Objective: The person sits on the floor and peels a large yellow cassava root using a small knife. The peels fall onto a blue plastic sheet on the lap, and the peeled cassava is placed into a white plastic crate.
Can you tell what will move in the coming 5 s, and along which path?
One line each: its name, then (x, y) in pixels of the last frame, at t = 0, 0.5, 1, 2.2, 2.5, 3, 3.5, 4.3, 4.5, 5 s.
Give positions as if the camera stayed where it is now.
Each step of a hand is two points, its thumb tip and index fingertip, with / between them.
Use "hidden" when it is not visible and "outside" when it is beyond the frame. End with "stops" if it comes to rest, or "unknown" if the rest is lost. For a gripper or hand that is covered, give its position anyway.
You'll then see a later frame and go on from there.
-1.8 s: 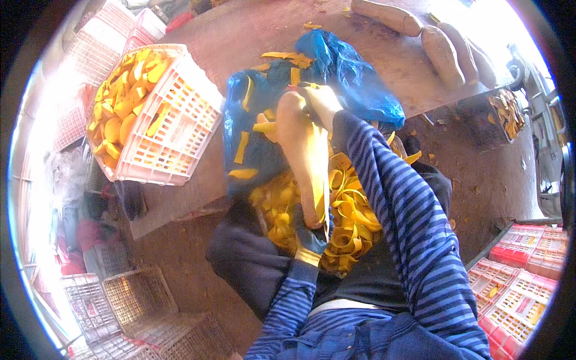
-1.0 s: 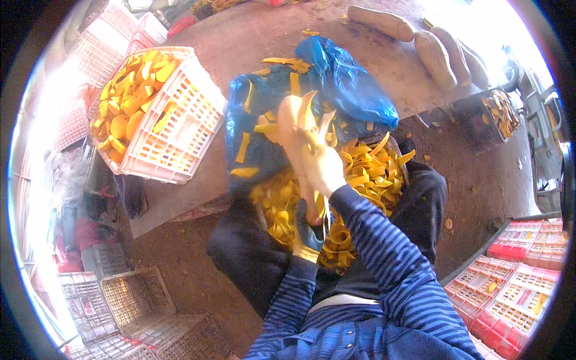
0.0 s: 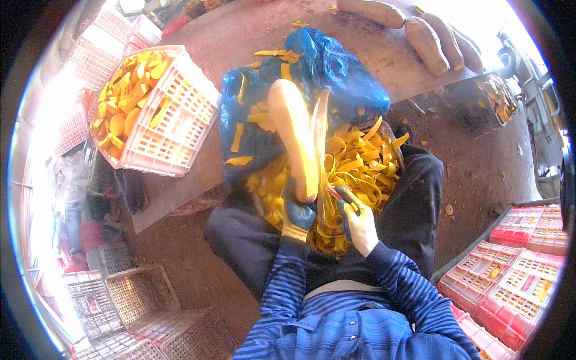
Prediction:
long tan and yellow vegetable: (298, 139) (305, 142) (308, 143) (302, 140) (307, 141) (310, 141) (301, 142) (301, 140) (299, 139) (308, 142)
small dark peeling knife with red tip: (340, 193) (301, 87) (295, 82) (334, 201) (326, 128) (294, 81) (306, 119) (330, 174) (319, 150) (289, 80)
left hand: (289, 182)/(304, 171) (302, 188)/(315, 180) (305, 189)/(316, 181) (294, 180)/(310, 176) (301, 185)/(308, 177) (306, 188)/(311, 182) (301, 183)/(312, 175) (293, 183)/(306, 177) (296, 182)/(315, 179) (305, 185)/(323, 184)
right hand: (341, 204)/(337, 190) (305, 90)/(299, 85) (298, 85)/(297, 84) (339, 215)/(336, 201) (325, 137)/(319, 126) (296, 81)/(298, 86) (302, 128)/(301, 114) (330, 186)/(328, 171) (319, 158)/(316, 143) (283, 82)/(289, 84)

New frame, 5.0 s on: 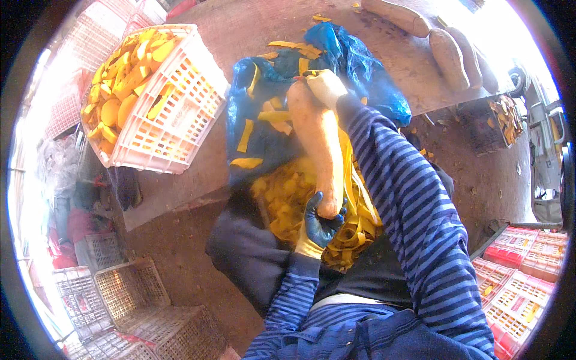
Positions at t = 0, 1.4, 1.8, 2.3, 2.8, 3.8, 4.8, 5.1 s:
long tan and yellow vegetable: (322, 147) (316, 143) (316, 146) (319, 146) (316, 144) (304, 147) stops
small dark peeling knife with red tip: (307, 76) (344, 190) (318, 87) (308, 81) (331, 164) (325, 91) (320, 138) (324, 184)
left hand: (316, 193)/(333, 193) (301, 185)/(324, 176) (305, 190)/(332, 186) (308, 190)/(328, 185) (308, 184)/(329, 175) (293, 197)/(317, 190) (297, 193)/(313, 184) (291, 190)/(311, 179)
right hand: (301, 79)/(306, 81) (346, 204)/(341, 189) (315, 88)/(310, 84) (308, 83)/(307, 85) (332, 177)/(329, 161) (328, 95)/(319, 87) (320, 149)/(317, 132) (323, 197)/(318, 180)

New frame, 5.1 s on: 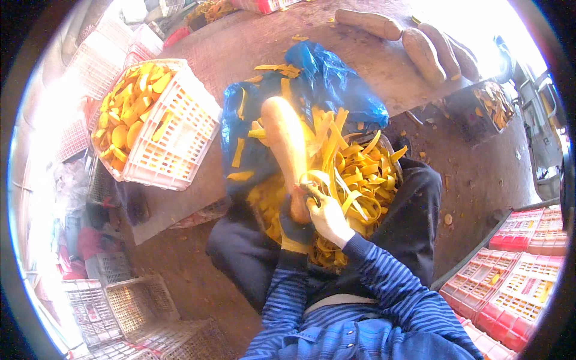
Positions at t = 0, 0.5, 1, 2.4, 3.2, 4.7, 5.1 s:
small dark peeling knife with red tip: (311, 190) (341, 194) (298, 101) (301, 183) (316, 125) (300, 191) (321, 181)
right hand: (310, 201)/(305, 187) (344, 205)/(337, 191) (298, 105)/(288, 101) (301, 193)/(296, 178) (318, 131)/(314, 120) (301, 199)/(295, 183) (317, 192)/(311, 174)

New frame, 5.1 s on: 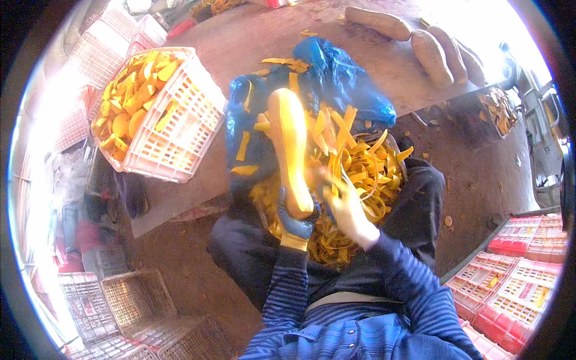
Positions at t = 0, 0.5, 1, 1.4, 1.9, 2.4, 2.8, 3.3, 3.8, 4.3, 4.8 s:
small dark peeling knife with red tip: (328, 177) (294, 102) (302, 167) (323, 188) (288, 114) (308, 203) (299, 144) (303, 167) (333, 211) (300, 172) (316, 209)
left hand: (279, 190)/(301, 185) (276, 193)/(301, 188) (278, 194)/(296, 186) (274, 192)/(295, 181) (276, 193)/(299, 187) (279, 194)/(298, 184) (277, 190)/(294, 182) (278, 194)/(293, 181) (272, 190)/(293, 183) (299, 190)/(300, 175) (280, 184)/(296, 175)
right hand: (325, 188)/(319, 171) (296, 110)/(291, 99) (304, 174)/(297, 163) (321, 202)/(310, 189) (287, 122)/(283, 113) (313, 213)/(302, 202) (303, 155)/(300, 138) (306, 176)/(301, 165) (338, 221)/(332, 205) (304, 185)/(298, 173) (320, 227)/(314, 208)

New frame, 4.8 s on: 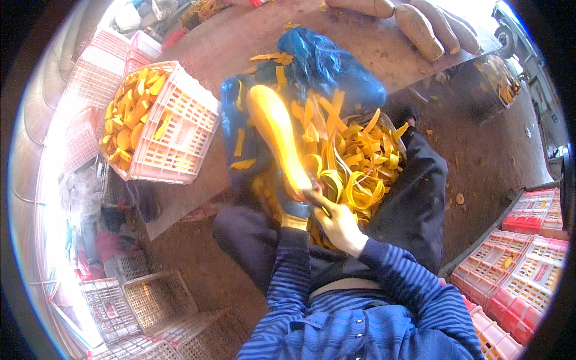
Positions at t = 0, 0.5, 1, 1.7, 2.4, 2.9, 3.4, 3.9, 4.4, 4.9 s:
long tan and yellow vegetable: (280, 140) (281, 139) (282, 139) (282, 148) (288, 152) (288, 154) (281, 147) (290, 145) (293, 146) (287, 147)
small dark peeling knife with red tip: (311, 195) (315, 183) (315, 213) (333, 161) (293, 90) (286, 92) (295, 160) (329, 182) (294, 83) (295, 113)
left hand: (278, 174)/(293, 164) (277, 171)/(296, 162) (282, 169)/(301, 161) (282, 189)/(295, 180) (280, 197)/(298, 191) (282, 200)/(302, 196) (274, 191)/(288, 176) (288, 188)/(295, 179) (290, 191)/(304, 185) (286, 191)/(301, 185)
right hand: (315, 213)/(309, 195) (320, 207)/(317, 188) (319, 215)/(314, 198) (329, 170)/(329, 153) (290, 89)/(287, 90) (290, 95)/(287, 96) (295, 173)/(292, 159) (334, 195)/(327, 181) (292, 85)/(292, 83) (296, 120)/(293, 108)

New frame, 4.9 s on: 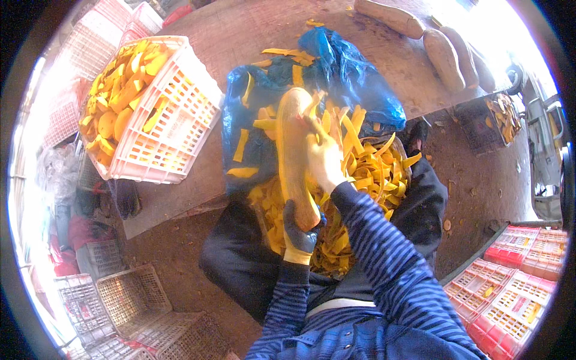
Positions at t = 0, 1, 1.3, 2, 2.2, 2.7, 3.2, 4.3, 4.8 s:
small dark peeling knife with red tip: (311, 123) (342, 132) (312, 87) (315, 159) (311, 214) (332, 102) (318, 94) (332, 169) (303, 93)
left hand: (287, 206)/(303, 200) (299, 201)/(311, 195) (297, 204)/(309, 197) (288, 203)/(303, 193) (283, 202)/(306, 190) (290, 200)/(303, 193) (291, 202)/(300, 195) (277, 203)/(304, 193) (277, 205)/(305, 195)
right hand: (312, 132)/(309, 117) (342, 143)/(333, 131) (310, 91)/(305, 83) (313, 171)/(309, 154) (316, 230)/(309, 214) (328, 109)/(318, 102) (317, 97)/(314, 92) (332, 183)/(326, 163) (304, 101)/(301, 89)

